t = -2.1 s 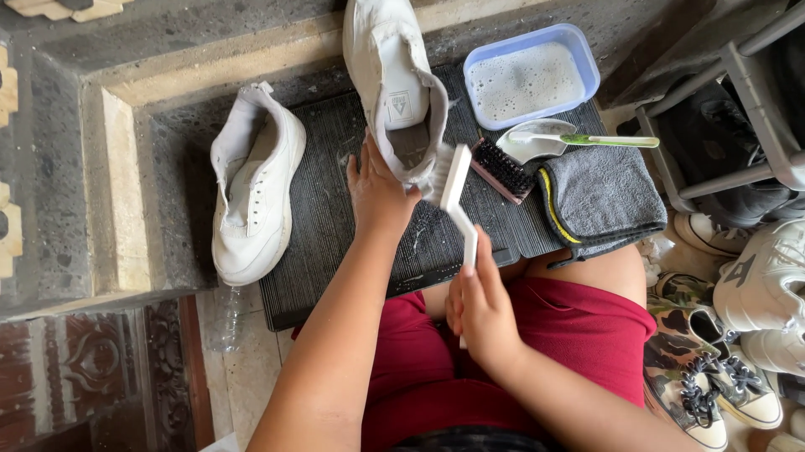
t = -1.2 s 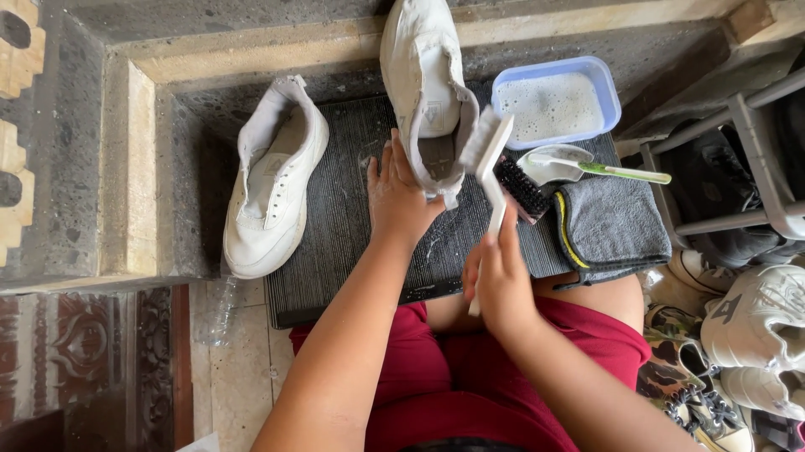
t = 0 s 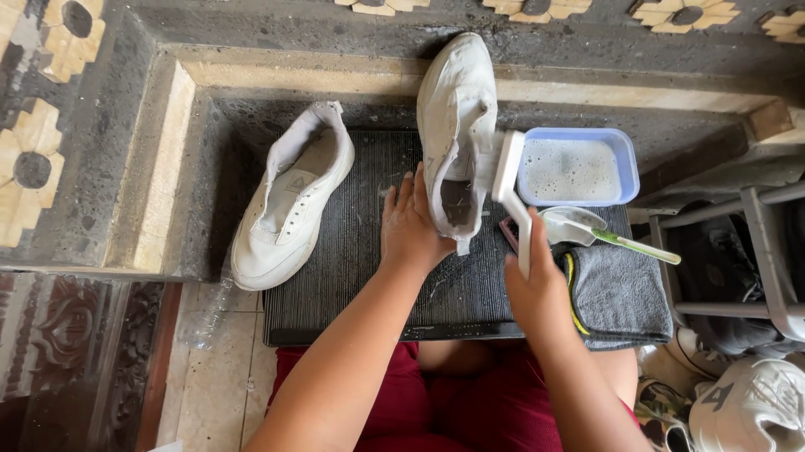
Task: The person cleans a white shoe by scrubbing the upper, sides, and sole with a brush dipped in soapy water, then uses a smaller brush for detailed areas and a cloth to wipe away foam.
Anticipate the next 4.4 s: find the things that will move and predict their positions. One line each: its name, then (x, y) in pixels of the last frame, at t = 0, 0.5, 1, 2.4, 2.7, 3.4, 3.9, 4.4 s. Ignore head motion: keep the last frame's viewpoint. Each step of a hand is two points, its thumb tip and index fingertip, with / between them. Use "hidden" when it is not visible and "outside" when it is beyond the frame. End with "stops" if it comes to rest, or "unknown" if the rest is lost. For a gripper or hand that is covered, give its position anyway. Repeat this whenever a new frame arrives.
white sneaker: (458, 136) (457, 140) (466, 139) (462, 92) (451, 197) (472, 155) (471, 145) (466, 143)
white long-handled scrub brush: (517, 207) (518, 243) (532, 101) (435, 146) (435, 103) (461, 100) (479, 77) (534, 48)
right hand: (507, 259)/(531, 212) (519, 297)/(537, 247) (541, 167)/(553, 107) (485, 187)/(456, 156) (473, 154)/(455, 124) (536, 96)/(462, 71) (564, 106)/(484, 57) (580, 93)/(551, 37)

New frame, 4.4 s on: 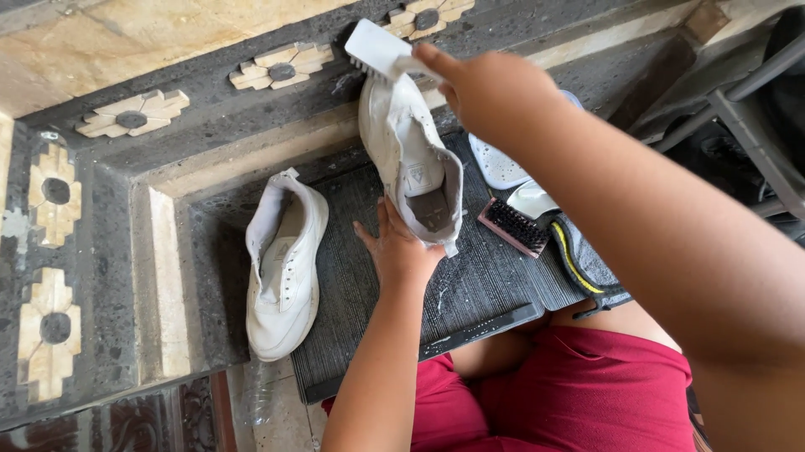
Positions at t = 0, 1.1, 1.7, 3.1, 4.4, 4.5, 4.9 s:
white sneaker: (409, 157) (381, 144) (353, 150) (364, 160) (414, 150) stops
white long-handled scrub brush: (409, 63) (473, 245) (428, 257) (455, 251) (533, 127) (535, 129) (565, 136)
left hand: (449, 246)/(387, 192) (402, 221)/(385, 204) (340, 220)/(394, 182) (370, 229)/(413, 196) (532, 202)/(499, 159) (527, 198)/(503, 159) (528, 205)/(498, 167)
right hand: (465, 86)/(423, 46) (492, 286)/(489, 240) (450, 300)/(453, 251) (487, 298)/(486, 253) (541, 181)/(536, 144) (547, 177)/(540, 145) (609, 172)/(582, 152)

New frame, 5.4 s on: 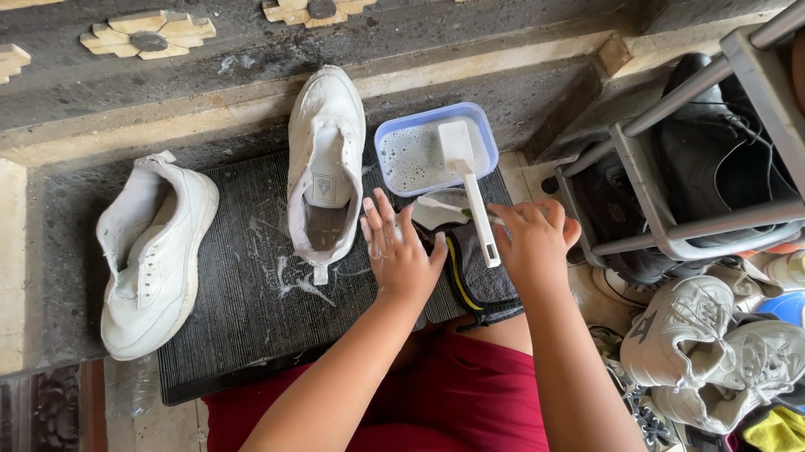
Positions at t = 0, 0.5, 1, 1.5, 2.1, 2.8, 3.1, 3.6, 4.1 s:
white sneaker: (326, 167) (326, 167) (326, 167) (326, 167) (326, 167) (326, 167) (337, 177) (337, 180) (330, 175)
green and white toothbrush: (489, 217) (468, 234) (480, 238) (492, 225) (499, 221) (503, 194) (404, 186) (411, 223) (341, 248)
left hand: (437, 235)/(407, 205) (437, 237)/(409, 207) (434, 240)/(410, 211) (432, 240)/(409, 210) (431, 242)/(408, 212) (445, 256)/(424, 213) (368, 274)/(301, 225) (313, 255)/(283, 238) (308, 241)/(268, 226)
right hand: (502, 227)/(495, 210) (485, 240)/(481, 228) (496, 247)/(481, 232) (513, 240)/(500, 228) (520, 235)/(505, 221) (528, 233)/(520, 201) (430, 224)/(423, 189) (426, 263)/(422, 238) (376, 251)/(369, 249)

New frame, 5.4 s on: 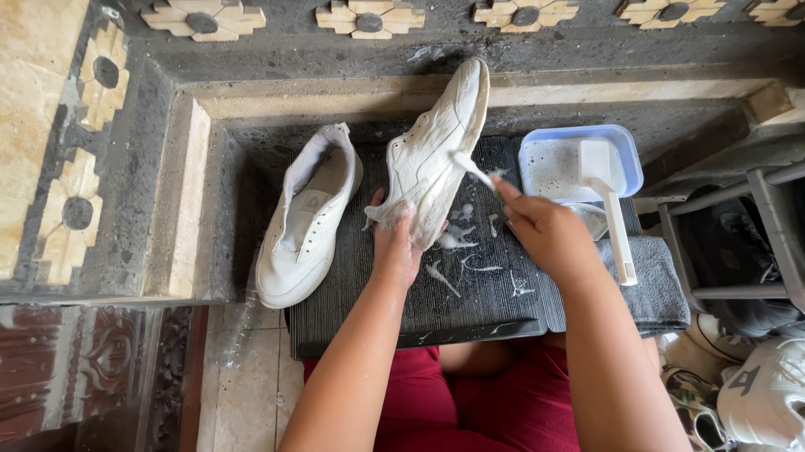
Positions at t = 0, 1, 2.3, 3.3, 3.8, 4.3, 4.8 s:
green and white toothbrush: (491, 182) (485, 212) (485, 221) (500, 206) (489, 205) (485, 232) (500, 200)
right hand: (511, 230)/(496, 225) (505, 235)/(492, 217) (499, 229)/(493, 213) (495, 230)/(490, 220) (496, 219)/(492, 214) (491, 235)/(485, 226) (497, 219)/(496, 209)

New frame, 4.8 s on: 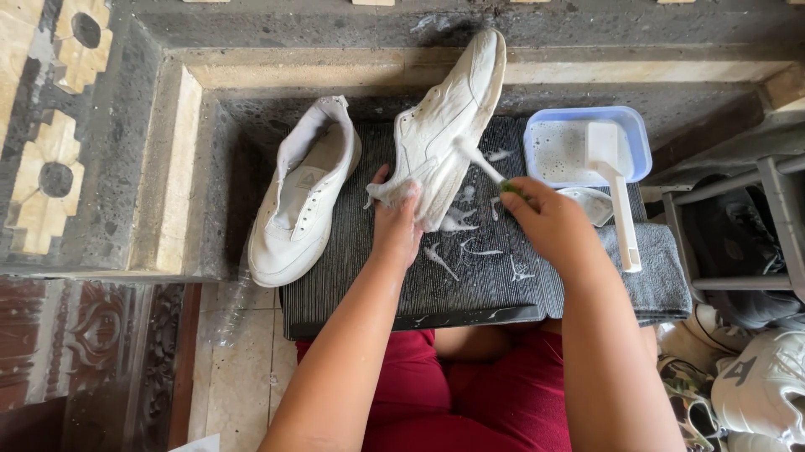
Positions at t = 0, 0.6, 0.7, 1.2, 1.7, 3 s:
white sneaker: (445, 129) (448, 127) (447, 128) (458, 148) (466, 147) (459, 152)
green and white toothbrush: (506, 185) (520, 172) (514, 174) (536, 163) (548, 145) hidden
left hand: (418, 184)/(384, 163) (420, 181)/(387, 161) (423, 183)/(388, 161) (434, 197)/(398, 174) (446, 200)/(408, 176) (446, 212)/(408, 184)
right hand: (501, 204)/(500, 194) (516, 191)/(514, 182) (518, 186)/(517, 175) (550, 158)/(544, 150) (564, 151)/(554, 134) (531, 163)/(543, 98)

